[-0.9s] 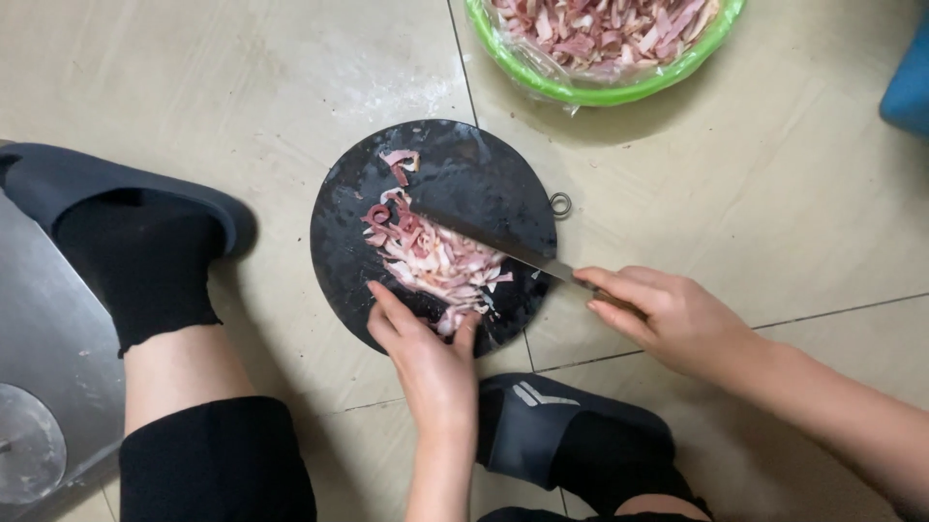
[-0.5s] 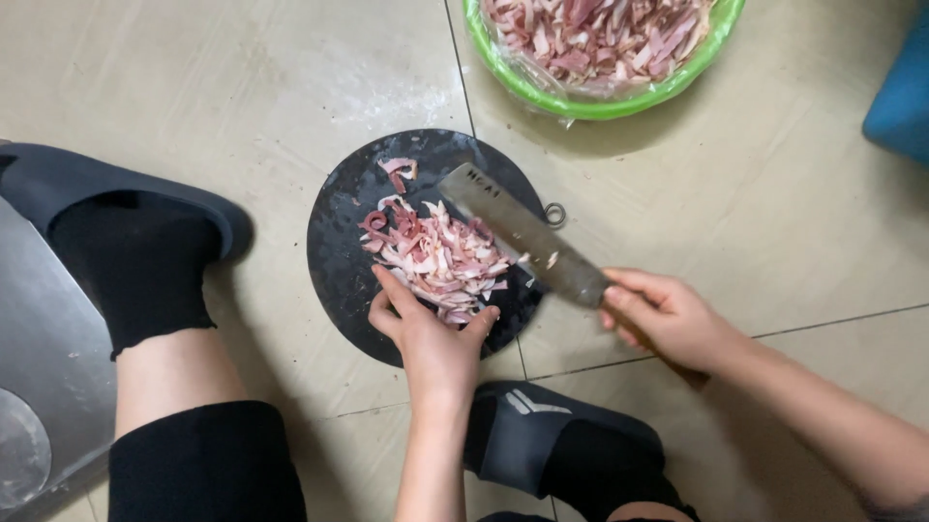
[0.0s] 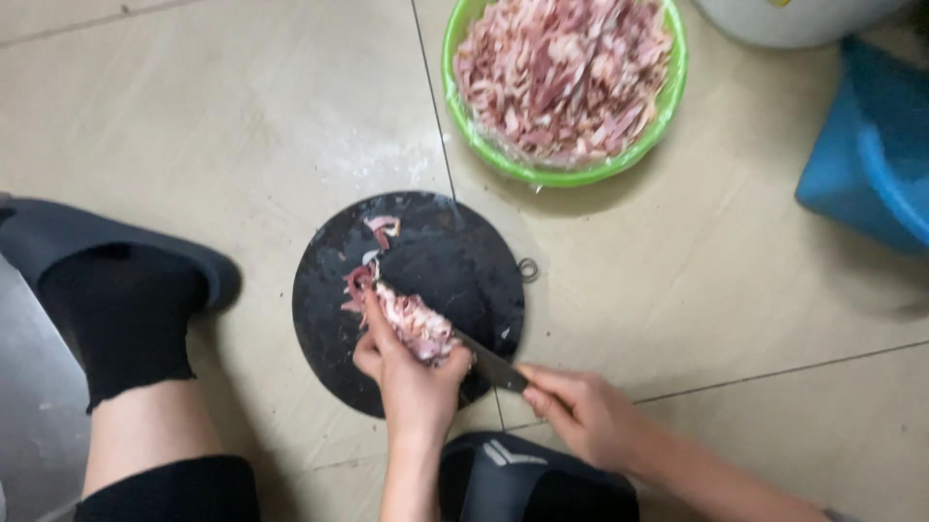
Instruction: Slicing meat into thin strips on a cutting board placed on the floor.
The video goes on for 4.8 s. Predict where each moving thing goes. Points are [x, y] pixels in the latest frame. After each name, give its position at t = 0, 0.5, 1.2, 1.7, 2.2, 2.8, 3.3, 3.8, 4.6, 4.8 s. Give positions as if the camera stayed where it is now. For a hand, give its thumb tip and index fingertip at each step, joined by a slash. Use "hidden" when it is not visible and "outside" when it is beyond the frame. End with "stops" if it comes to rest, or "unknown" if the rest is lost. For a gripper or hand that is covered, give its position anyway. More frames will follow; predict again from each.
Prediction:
cleaver with wooden handle: [501, 373] [522, 361] [687, 188] [696, 201] [710, 231] [508, 291] [452, 283] [567, 295] [457, 379] [465, 367]
pile of sliced meat strips: [415, 325] [416, 283] outside hidden hidden hidden hidden hidden hidden hidden
small bunch of meat scraps: [363, 278] [363, 278] [363, 278] [363, 278] [363, 278] [363, 278] [362, 316] [411, 326] [381, 344] [387, 328]
left hand: [454, 357]/[365, 294] [474, 278]/[370, 248] [633, 23]/outside [598, 34]/outside [659, 80]/[639, 27] [395, 358]/[336, 340] [391, 354]/[326, 354] [396, 353]/[339, 341] [407, 347]/[342, 340] [417, 336]/[343, 326]
right hand: [535, 400]/[508, 377] [555, 394]/[525, 370] [704, 211]/[672, 200] [715, 229]/[691, 205] [732, 255]/[697, 248] [545, 334]/[526, 298] [499, 293]/[463, 280] [603, 318]/[581, 301] [480, 390]/[463, 375] [491, 383]/[471, 370]

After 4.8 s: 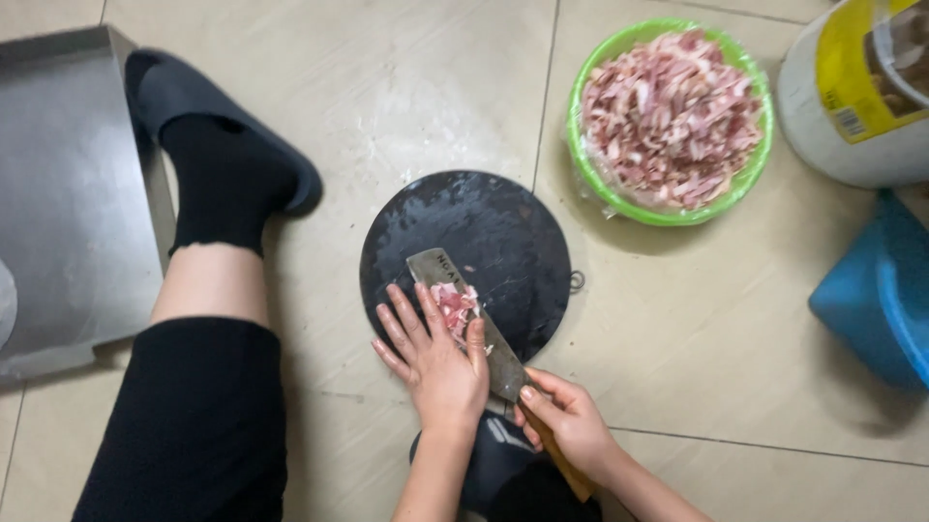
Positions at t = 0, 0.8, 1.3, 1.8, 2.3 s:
cleaver with wooden handle: [504, 370] [786, 266] [820, 342] [814, 328] [762, 335]
small bunch of meat scraps: [454, 306] [799, 127] hidden hidden hidden
left hand: [479, 324]/[417, 288] [800, 216]/[823, 148] [770, 172]/[752, 120] [752, 163]/[731, 134] [650, 281]/[661, 224]
right hand: [528, 392]/[506, 374] [824, 273]/[780, 279] [862, 364]/[806, 352] [805, 385]/[814, 346] [753, 411]/[786, 372]

